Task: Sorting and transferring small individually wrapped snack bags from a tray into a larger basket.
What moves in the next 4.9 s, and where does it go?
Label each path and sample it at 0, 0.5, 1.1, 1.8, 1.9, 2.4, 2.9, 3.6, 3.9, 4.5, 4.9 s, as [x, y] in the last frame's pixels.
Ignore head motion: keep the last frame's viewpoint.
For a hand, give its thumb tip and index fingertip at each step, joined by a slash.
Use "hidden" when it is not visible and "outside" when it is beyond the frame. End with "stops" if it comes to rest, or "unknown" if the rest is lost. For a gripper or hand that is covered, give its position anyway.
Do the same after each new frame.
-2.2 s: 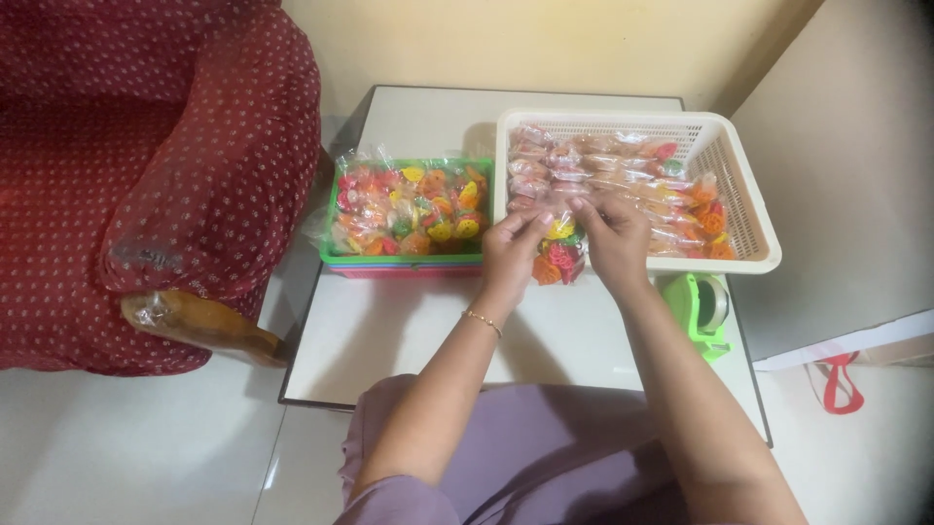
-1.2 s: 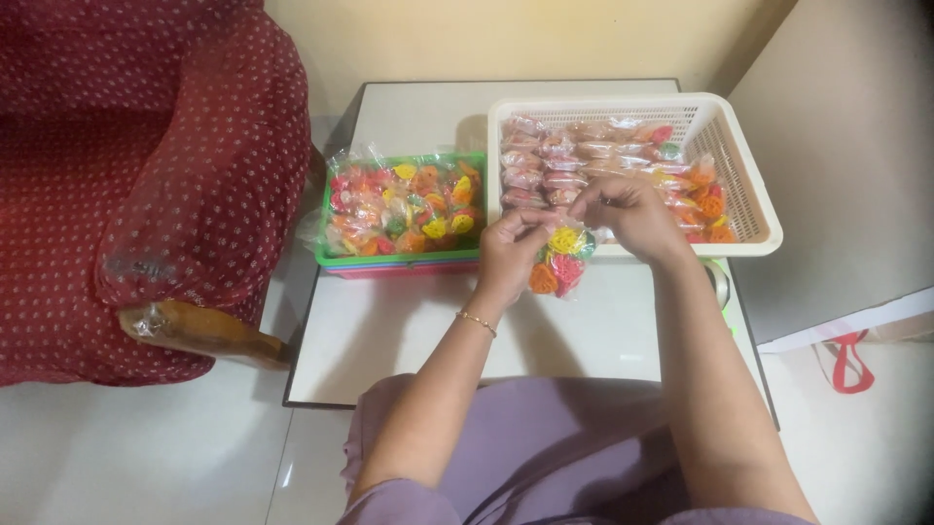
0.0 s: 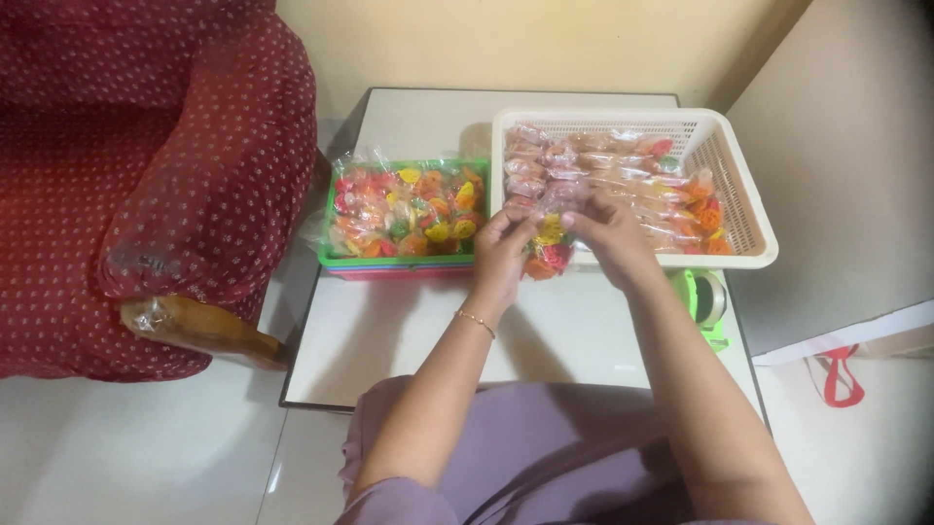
clear bag of colorful snacks: [550, 244] [551, 253] [542, 267] [535, 265] [535, 262] [543, 258] [547, 264] [545, 255] [548, 250] [549, 242] [549, 239]
right hand: [561, 218]/[564, 198] [564, 207]/[563, 207] [550, 225]/[547, 213] [541, 243]/[539, 232] [542, 241]/[541, 231] [549, 233]/[552, 220] [559, 219]/[561, 217] [558, 229]/[555, 217] [563, 222]/[563, 211] [563, 217]/[558, 203] [566, 220]/[559, 204]

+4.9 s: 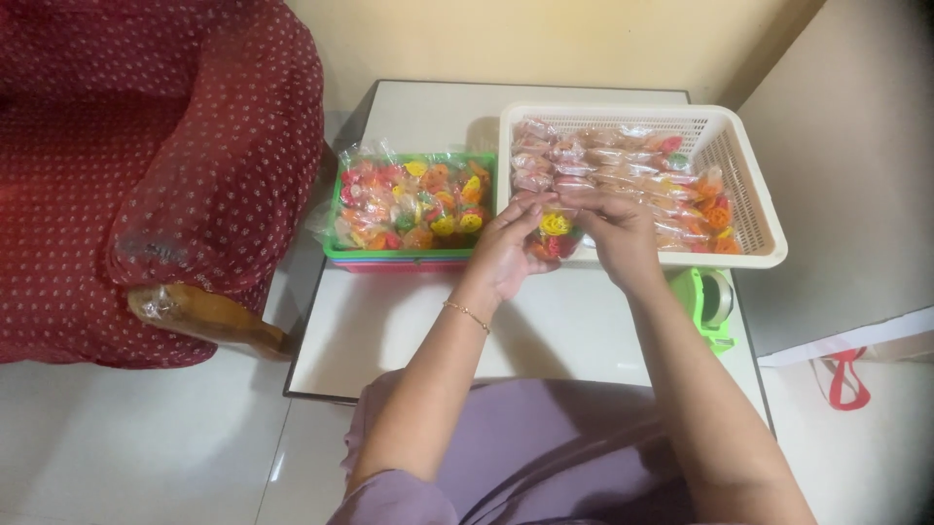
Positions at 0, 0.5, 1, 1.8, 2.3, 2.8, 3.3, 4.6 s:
clear bag of colorful snacks: [553, 233] [553, 232] [554, 219] [558, 217] [558, 214] [603, 229] [637, 248] [650, 258]
left hand: [542, 202]/[553, 191] [541, 199]/[554, 189] [555, 205]/[546, 186] [539, 202]/[532, 199] [551, 203]/[542, 191] [595, 221]/[587, 205] [632, 239]/[626, 226] [645, 251]/[641, 236]
right hand: [570, 214]/[563, 197] [566, 223]/[560, 211] [558, 214]/[566, 190] [580, 196]/[575, 184] [582, 196]/[577, 185] [676, 214]/[673, 209] [725, 311]/[729, 311] [718, 326]/[726, 327]

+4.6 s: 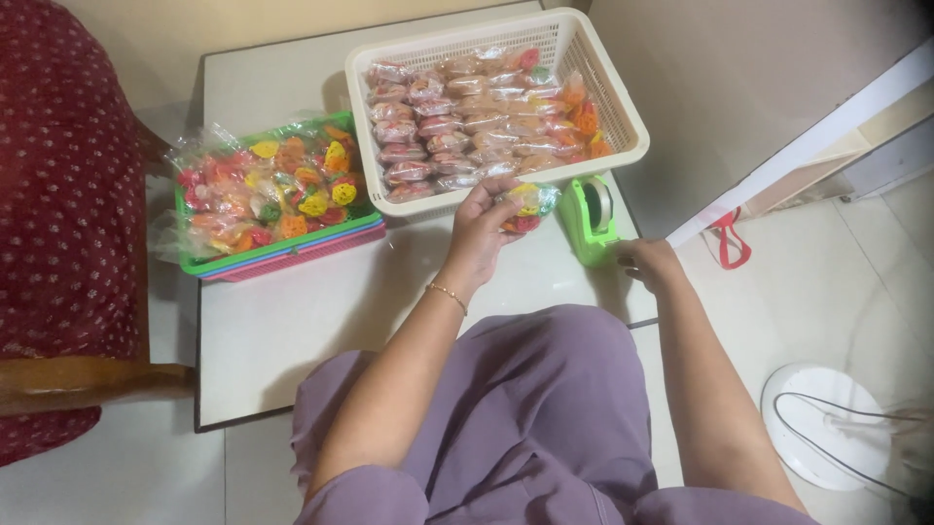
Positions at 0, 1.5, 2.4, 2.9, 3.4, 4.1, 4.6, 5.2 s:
clear bag of colorful snacks: [528, 206] [516, 198] [488, 179] [464, 168] [405, 160] [421, 170] [417, 193] [413, 206]
left hand: [521, 200]/[515, 185] [510, 192]/[501, 178] [490, 189]/[480, 172] [462, 182]/[452, 163] [384, 160]/[375, 139] [410, 180]/[388, 153] [415, 190]/[405, 175] [399, 173]/[394, 169]
right hand: [614, 251]/[623, 249] [631, 239]/[630, 233] [505, 188]/[527, 142] [473, 182]/[494, 144] [431, 182]/[449, 155] [426, 196]/[429, 166] [417, 194]/[429, 190] [415, 217]/[431, 201]

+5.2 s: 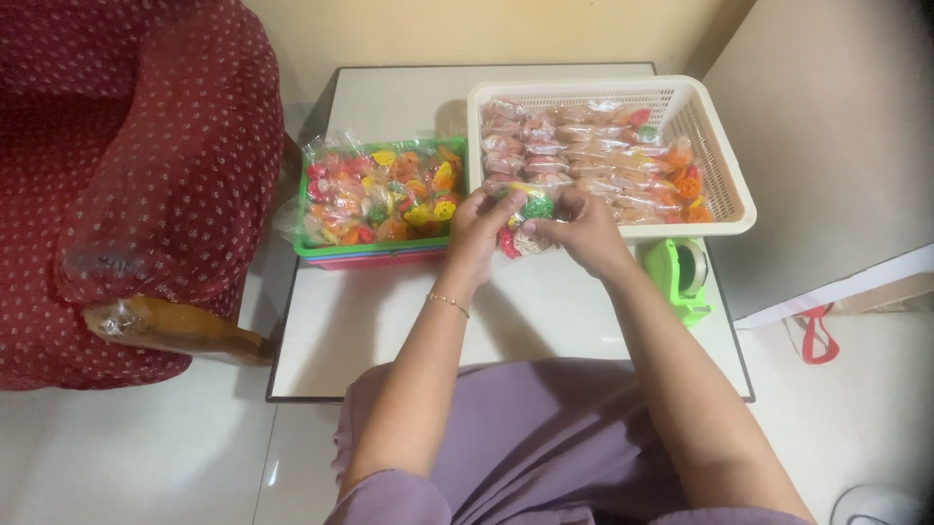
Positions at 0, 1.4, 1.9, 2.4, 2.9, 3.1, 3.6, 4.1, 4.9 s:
clear bag of colorful snacks: [528, 219] [696, 129] [664, 108] [652, 125] [660, 132] stops
clear bag of colorful snacks: [442, 211] [442, 211] [442, 211] [442, 211] [442, 211] [442, 211] [442, 211] [420, 220] [483, 222]
left hand: [527, 188]/[516, 185] [636, 195]/[633, 168] [645, 167]/[635, 137] [650, 168]/[631, 141] [617, 183]/[617, 174] [563, 188]/[567, 175] [389, 218]/[397, 210] [392, 217]/[407, 205] [501, 239]/[475, 202]
right hand: [526, 229]/[541, 218] [693, 131]/[729, 118] [660, 121]/[677, 109] [654, 137]/[653, 150] [645, 147]/[643, 138] [617, 156]/[616, 147] [469, 201]/[459, 190] [428, 203]/[443, 211] [508, 179]/[514, 188]

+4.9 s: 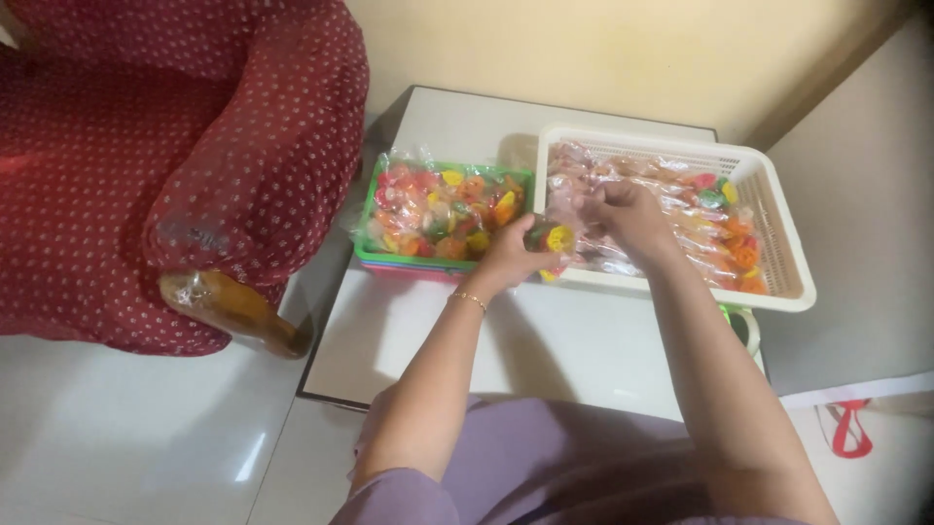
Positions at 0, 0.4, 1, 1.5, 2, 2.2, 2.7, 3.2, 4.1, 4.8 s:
clear bag of colorful snacks: [553, 244] [611, 277] [606, 246] [596, 261] [588, 262] [592, 260] [555, 236] [559, 234] [597, 264] [611, 280]
left hand: [571, 262]/[545, 223] [608, 323]/[620, 270] [623, 271]/[602, 231] [584, 220]/[584, 230] [576, 212]/[574, 222] [597, 224]/[584, 229] [547, 194]/[544, 201] [556, 191]/[554, 202] [591, 229]/[585, 234] [615, 258]/[624, 251]
right hand: [585, 207]/[590, 216] [657, 225]/[662, 240] [639, 229]/[632, 226] [622, 224]/[617, 226] [612, 239]/[614, 240] [611, 239]/[613, 238] [583, 267]/[579, 259] [593, 267]/[585, 257] [622, 237]/[619, 221] [649, 243]/[641, 243]

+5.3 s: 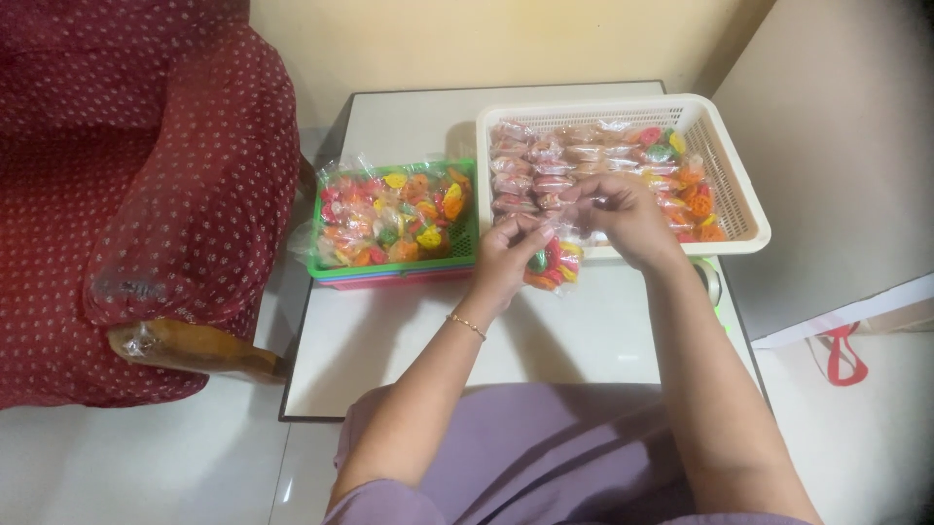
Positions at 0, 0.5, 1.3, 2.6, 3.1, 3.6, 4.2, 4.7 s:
clear bag of colorful snacks: [552, 258] [535, 235] [522, 262] [517, 256] [512, 249] [524, 253] stops
left hand: [550, 227]/[547, 227] [522, 216]/[519, 219] [514, 211]/[511, 200] [515, 208]/[512, 202] [503, 211]/[507, 201] [532, 223]/[527, 203] [523, 225]/[529, 209] [532, 225]/[529, 206]
right hand: [576, 211]/[570, 198] [544, 208]/[544, 199] [525, 231]/[524, 222] [532, 223]/[528, 223] [565, 222]/[558, 224] [533, 224]/[536, 212] [546, 215]/[543, 209] [549, 214]/[539, 189]

